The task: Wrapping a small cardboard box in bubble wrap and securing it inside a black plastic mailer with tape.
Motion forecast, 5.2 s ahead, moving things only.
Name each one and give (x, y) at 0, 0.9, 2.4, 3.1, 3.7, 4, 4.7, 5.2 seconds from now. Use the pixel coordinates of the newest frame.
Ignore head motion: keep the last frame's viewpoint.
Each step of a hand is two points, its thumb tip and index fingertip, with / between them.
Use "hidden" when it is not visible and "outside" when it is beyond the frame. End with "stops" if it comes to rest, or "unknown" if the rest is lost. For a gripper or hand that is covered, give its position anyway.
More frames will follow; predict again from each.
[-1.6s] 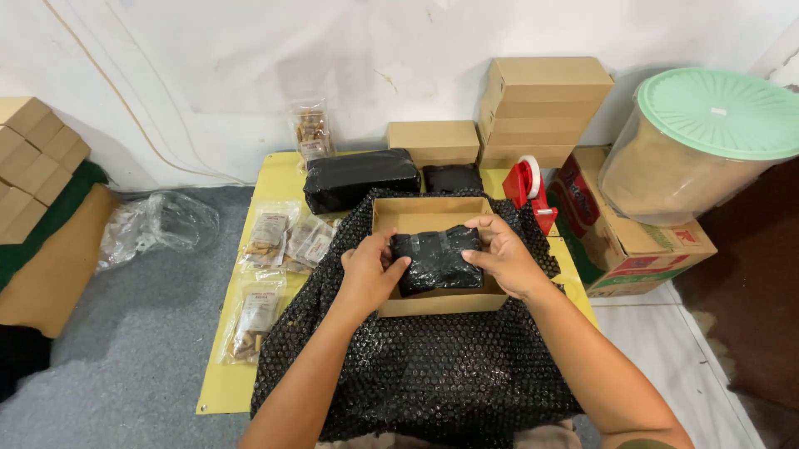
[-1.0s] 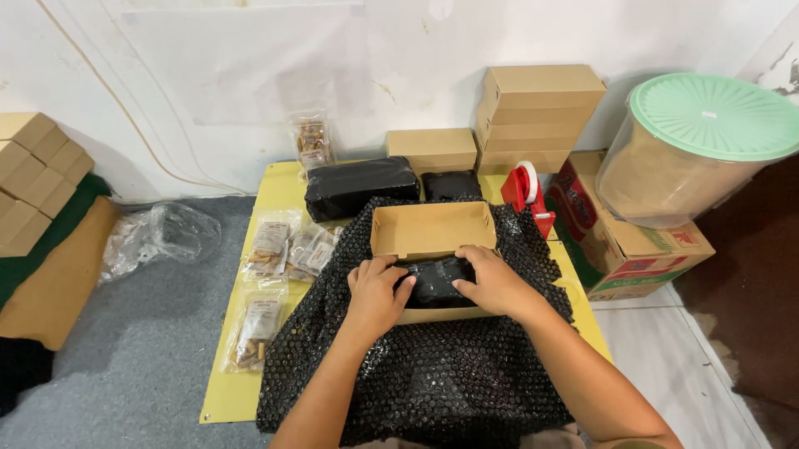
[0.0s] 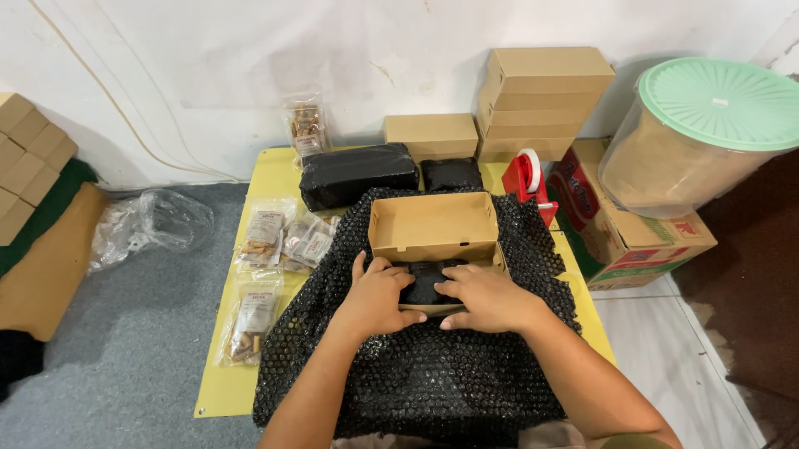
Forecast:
small black wrapped packet: (451, 175) (451, 175) (498, 135) (436, 278) (438, 280) (437, 276) (436, 285) (435, 285)
left hand: (420, 317)/(410, 281) (430, 164)/(429, 165) (432, 163)/(431, 149) (412, 291)/(401, 258) (415, 289)/(408, 260) (413, 285)/(406, 252) (420, 297)/(417, 276) (418, 295)/(423, 275)
right hand: (443, 324)/(441, 289) (487, 156)/(484, 145) (513, 148)/(530, 145) (463, 281)/(457, 250) (463, 284)/(459, 258) (462, 286)/(458, 259) (453, 295)/(454, 271) (453, 293)/(455, 268)

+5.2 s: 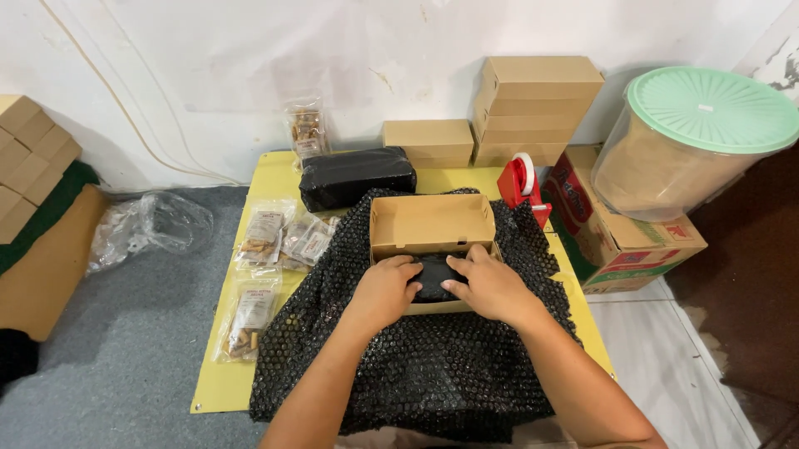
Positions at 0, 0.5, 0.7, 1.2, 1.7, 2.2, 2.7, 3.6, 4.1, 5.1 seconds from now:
small brown cardboard box with hinged lid: (434, 252) (437, 250) (437, 250) (435, 251) (437, 262) (437, 261) (438, 268) (441, 280) (437, 277) (439, 284)
left hand: (417, 286)/(421, 267) (366, 220)/(359, 214) (372, 231)/(371, 220) (382, 252)/(360, 219) (379, 257)/(374, 235) (368, 255)/(372, 240) (363, 258)/(373, 242) (376, 310)/(390, 254) (369, 268)/(372, 248) (362, 257)/(379, 270)
right hand: (451, 283)/(452, 261) (500, 215)/(501, 206) (496, 219)/(495, 213) (500, 234)/(492, 224) (492, 251)/(493, 226) (501, 255)/(497, 228) (507, 260)/(500, 234) (516, 253)/(484, 244) stops

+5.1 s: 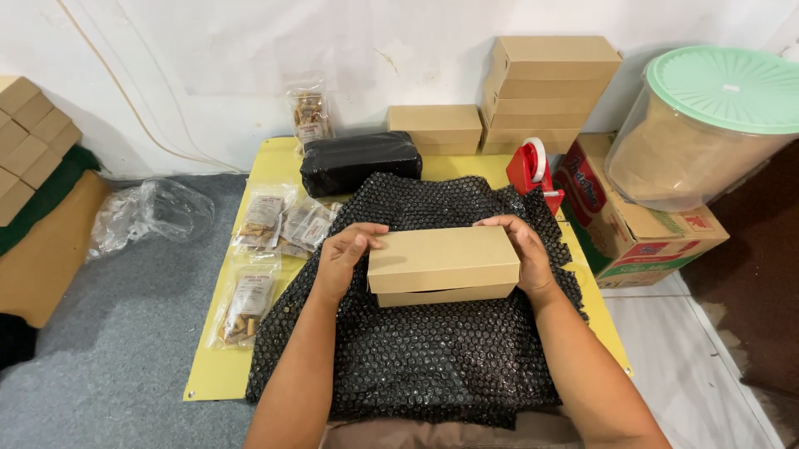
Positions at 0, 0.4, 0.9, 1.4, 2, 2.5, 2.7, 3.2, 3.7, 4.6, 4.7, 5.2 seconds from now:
left hand: (361, 232)/(379, 247) (384, 266)/(396, 247) (403, 291)/(406, 244) (402, 290)/(407, 251) (402, 296)/(411, 265) (401, 299)/(411, 267) (404, 301)/(413, 261) (405, 285)/(412, 249) (404, 280)/(410, 247) (409, 295)/(416, 257) (410, 299)/(416, 256) (408, 288)/(413, 248)
right hand: (526, 230)/(487, 222) (524, 257)/(489, 207) (510, 297)/(492, 208) (506, 287)/(491, 213) (524, 294)/(488, 213) (520, 270)/(488, 221) (523, 280)/(487, 218) (518, 287)/(494, 212) (514, 282)/(489, 213) (510, 269)/(487, 215) stops

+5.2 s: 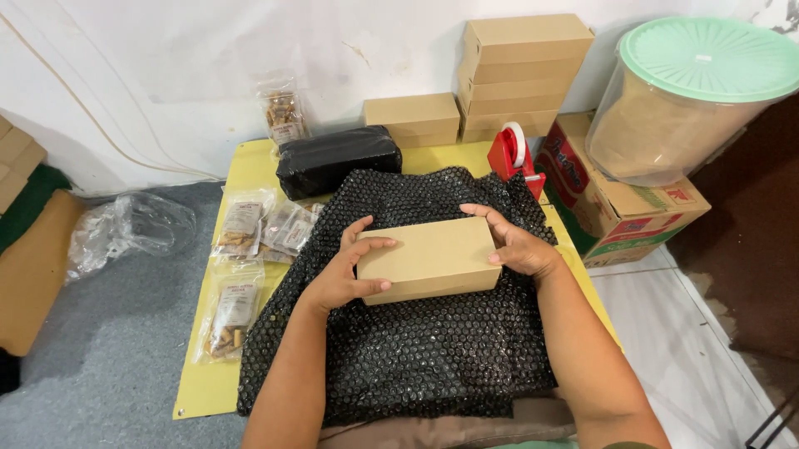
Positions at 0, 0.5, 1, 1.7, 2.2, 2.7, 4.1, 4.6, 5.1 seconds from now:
left hand: (390, 286)/(393, 244) (392, 286)/(393, 242) (392, 286)/(392, 232) (386, 280)/(377, 233) (400, 281)/(393, 231) (405, 280)/(392, 229) (328, 277)/(313, 266) (365, 266)/(358, 241) (361, 271)/(368, 246)
right hand: (490, 262)/(465, 207) (489, 262)/(464, 208) (489, 259)/(464, 205) (486, 256)/(475, 203) (461, 276)/(456, 222) (464, 277)/(461, 224) (453, 314)/(443, 267) stops

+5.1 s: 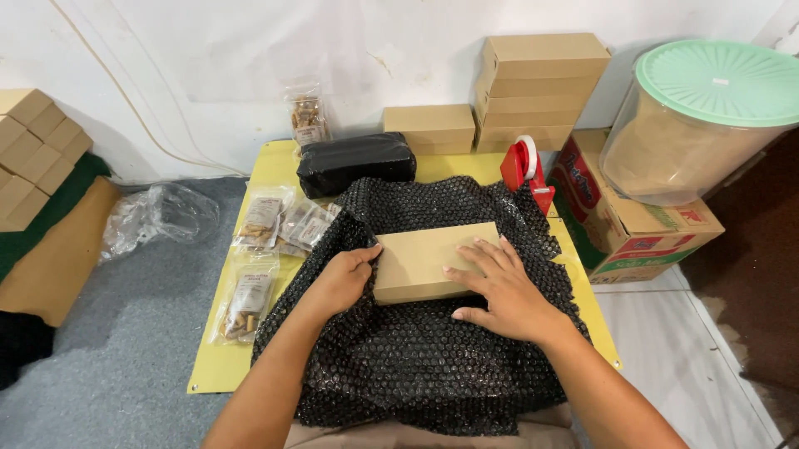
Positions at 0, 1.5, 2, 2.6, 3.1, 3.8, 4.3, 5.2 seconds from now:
left hand: (368, 268)/(377, 245) (406, 311)/(389, 276) (372, 257)/(357, 234) (394, 224)/(392, 208) (376, 269)/(378, 262) (384, 268)/(385, 260) (382, 266)/(383, 258) (382, 270)/(385, 266)
right hand: (454, 315)/(448, 274) (415, 298)/(386, 259) (428, 297)/(387, 269) (425, 297)/(406, 279) (428, 301)/(389, 269) (516, 236)/(517, 218) (522, 256)/(538, 241) (495, 241)/(498, 224)

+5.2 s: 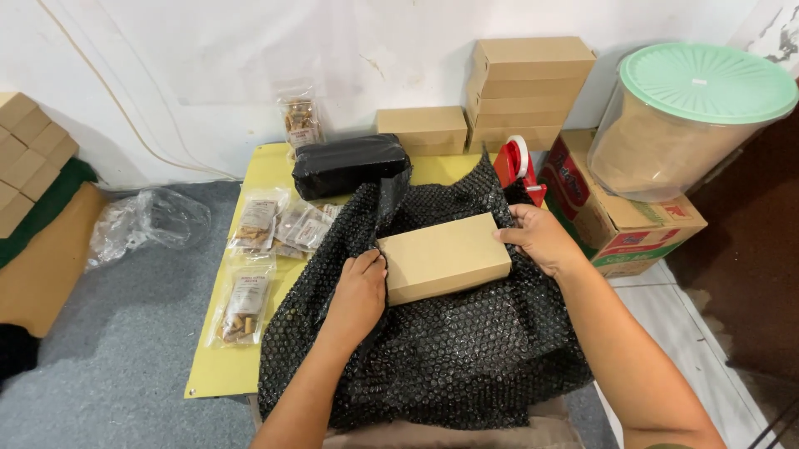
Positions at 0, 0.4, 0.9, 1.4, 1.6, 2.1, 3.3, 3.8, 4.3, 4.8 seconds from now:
left hand: (383, 269)/(385, 265) (388, 267)/(391, 270) (389, 265)/(389, 269) (397, 272)/(393, 270) (404, 284)/(384, 256) (346, 285)/(326, 255) (394, 365)/(401, 351) (385, 371)/(387, 369) (370, 277)/(372, 274) (378, 269)/(375, 275)
right hand: (493, 238)/(495, 221) (500, 250)/(493, 223) (506, 246)/(495, 236) (482, 238)/(488, 237) (493, 244)/(495, 235) (543, 247)/(551, 234) (513, 352)/(503, 348) (527, 355)/(517, 353) (501, 254)/(491, 249) (490, 251)/(485, 249)

